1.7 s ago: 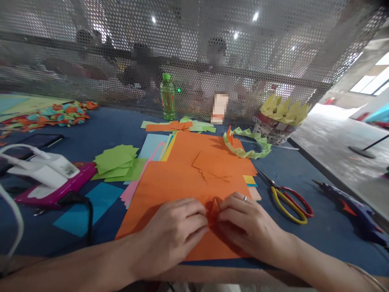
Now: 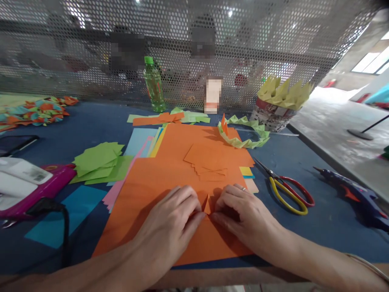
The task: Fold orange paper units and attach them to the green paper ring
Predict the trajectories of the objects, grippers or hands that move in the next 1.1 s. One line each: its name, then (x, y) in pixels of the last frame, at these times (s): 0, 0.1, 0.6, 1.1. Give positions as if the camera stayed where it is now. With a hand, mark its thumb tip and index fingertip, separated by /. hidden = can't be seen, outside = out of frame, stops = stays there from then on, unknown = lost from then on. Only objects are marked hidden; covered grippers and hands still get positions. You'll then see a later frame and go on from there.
left hand: (199, 209)/(197, 219) (199, 209)/(197, 221) (199, 207)/(195, 218) (196, 207)/(194, 192)
right hand: (217, 213)/(221, 216) (217, 213)/(220, 215) (217, 213)/(220, 216) (206, 219)/(220, 210)

